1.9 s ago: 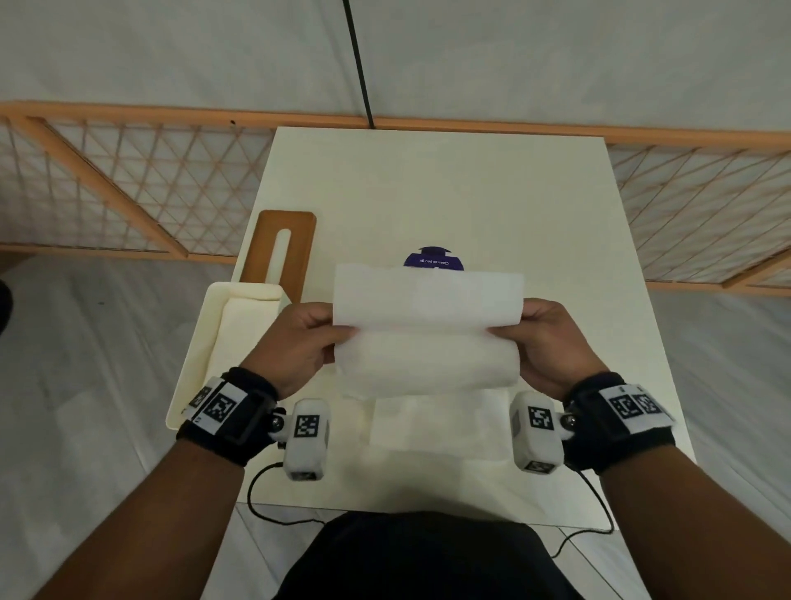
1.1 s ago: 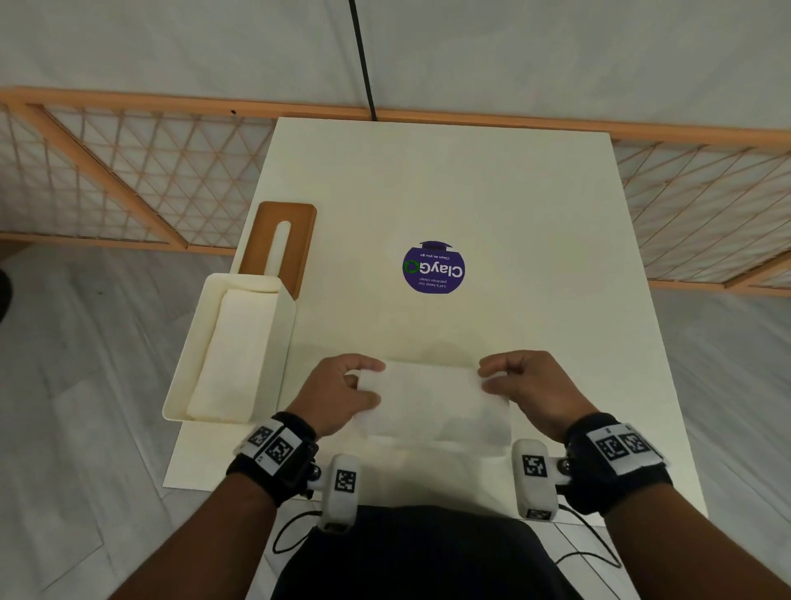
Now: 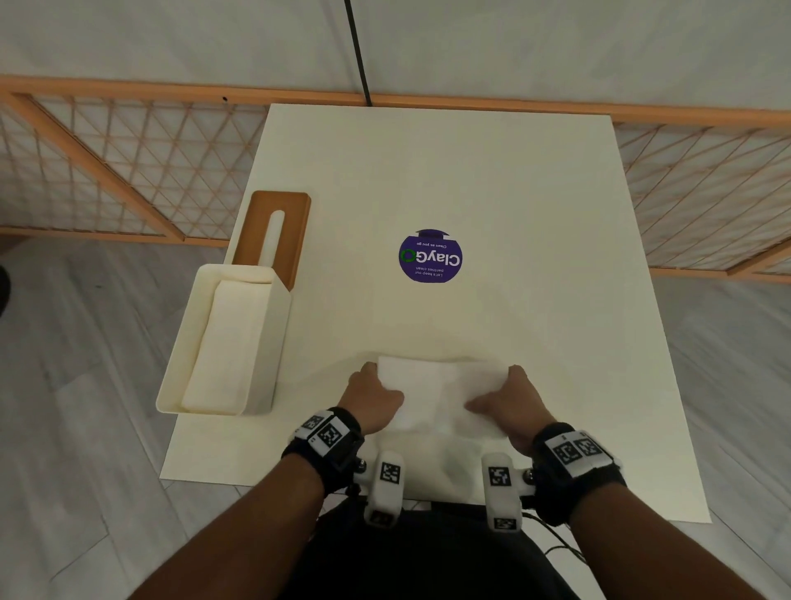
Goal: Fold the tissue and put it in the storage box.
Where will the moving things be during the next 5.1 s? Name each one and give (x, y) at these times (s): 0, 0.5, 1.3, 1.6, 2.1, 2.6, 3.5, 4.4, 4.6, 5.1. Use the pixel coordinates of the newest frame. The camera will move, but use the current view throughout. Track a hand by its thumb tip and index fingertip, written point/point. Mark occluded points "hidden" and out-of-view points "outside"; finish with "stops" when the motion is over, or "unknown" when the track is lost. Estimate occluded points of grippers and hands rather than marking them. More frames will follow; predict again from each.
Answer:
stack of folded white tissues: (441, 396) (425, 357) (422, 358) (423, 358) (419, 351) (407, 364) (419, 334) (431, 361) (433, 359) (426, 348)
left hand: (399, 395)/(387, 377) (372, 379)/(384, 356) (370, 385)/(378, 356) (372, 375)/(375, 362) (371, 380)/(374, 360) (435, 391)/(438, 333) (410, 350)/(410, 327) (409, 345)/(416, 323) (406, 361)/(414, 332) (410, 355)/(416, 319)
right hand: (465, 408)/(488, 380) (472, 379)/(478, 366) (470, 386)/(472, 368) (473, 380)/(474, 369) (472, 375)/(475, 360) (452, 351)/(426, 314) (441, 363)/(428, 328) (449, 360)/(431, 326) (447, 377)/(435, 344) (442, 369)/(434, 327)

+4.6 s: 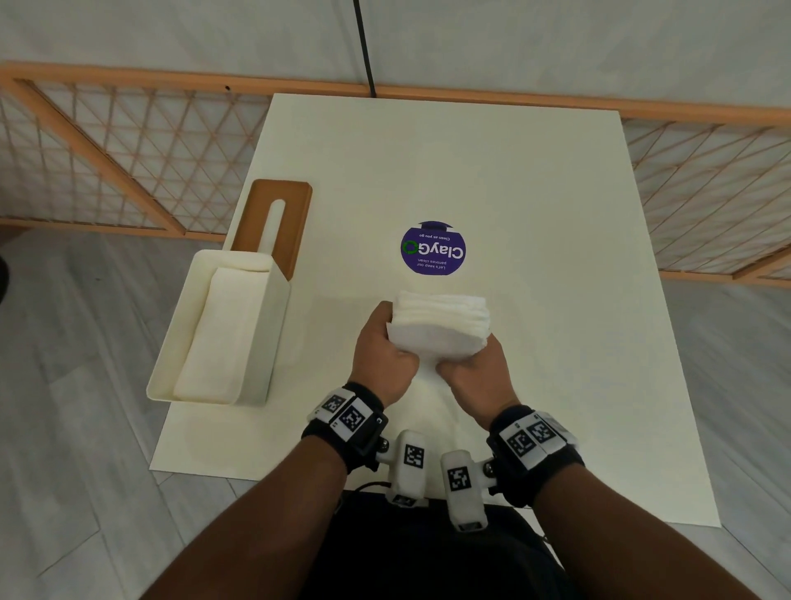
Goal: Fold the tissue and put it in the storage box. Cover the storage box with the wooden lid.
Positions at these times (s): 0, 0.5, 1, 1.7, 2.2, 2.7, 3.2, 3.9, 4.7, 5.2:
stack of folded white tissues: (439, 325) (436, 324) (434, 319) (427, 316) (420, 341) (420, 342) (284, 299) (217, 335) (215, 337) (207, 340)
cream rectangular storage box: (220, 327) (220, 327) (220, 327) (220, 327) (220, 327) (220, 327) (220, 327) (220, 327) (220, 327) (210, 341)
left hand: (407, 352)/(415, 322) (411, 346)/(418, 308) (413, 339)/(418, 306) (371, 349)/(376, 326) (360, 352)/(364, 339) (366, 358)/(364, 344) (235, 341)/(219, 315) (186, 368)/(156, 356) (210, 373)/(193, 368) (184, 409)/(186, 408)
right hand: (448, 370)/(437, 335) (444, 361)/(436, 317) (446, 356)/(432, 310) (474, 308)/(454, 260) (465, 358)/(465, 337) (465, 355)/(472, 336) (330, 259)/(322, 206) (233, 276)/(226, 276) (220, 292)/(222, 285) (254, 254)/(261, 269)

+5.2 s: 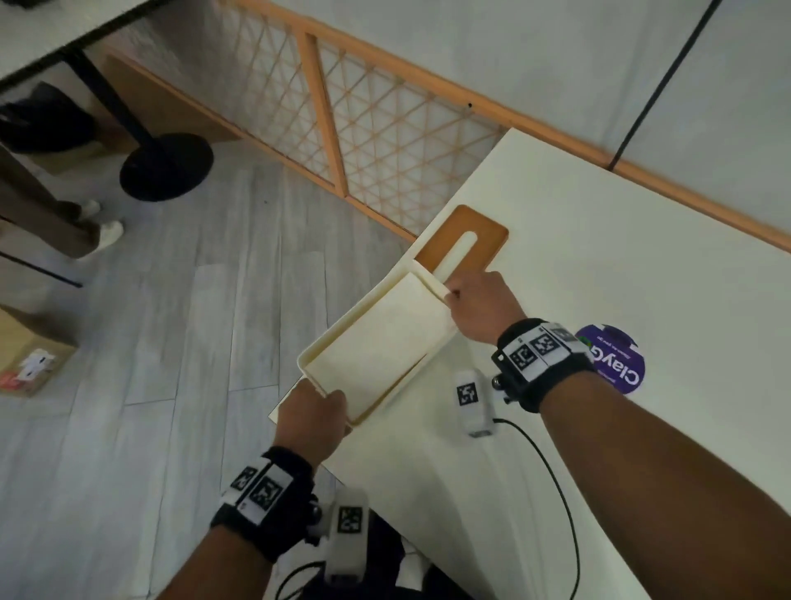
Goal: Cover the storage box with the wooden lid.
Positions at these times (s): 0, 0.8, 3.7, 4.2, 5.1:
stack of folded white tissues: (377, 344) (728, 378) (759, 358) stops
cream rectangular storage box: (378, 346) (656, 372) (692, 372) stops
slotted wooden lid: (457, 255) (457, 255) hidden (659, 339) (628, 358)
left hand: (336, 398)/(339, 398) (566, 327)/(560, 327) unknown
right hand: (454, 290)/(452, 306) (742, 436)/(727, 447) unknown

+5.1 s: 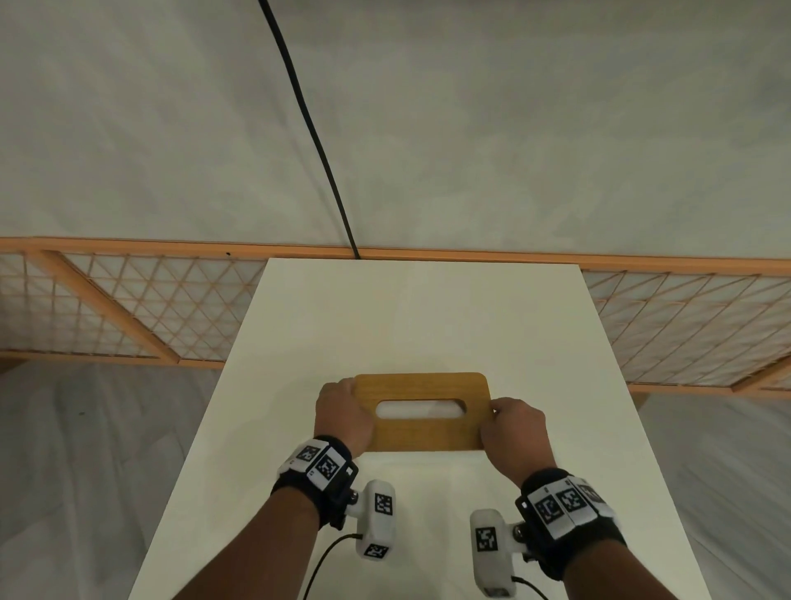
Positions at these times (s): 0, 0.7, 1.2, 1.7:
left hand: (358, 406)/(358, 383) (359, 404)/(358, 382) (409, 413)/(386, 372) (409, 415)/(388, 376)
right hand: (496, 424)/(484, 431) (497, 424)/(490, 429) (442, 416)/(461, 373) (440, 417)/(463, 376)

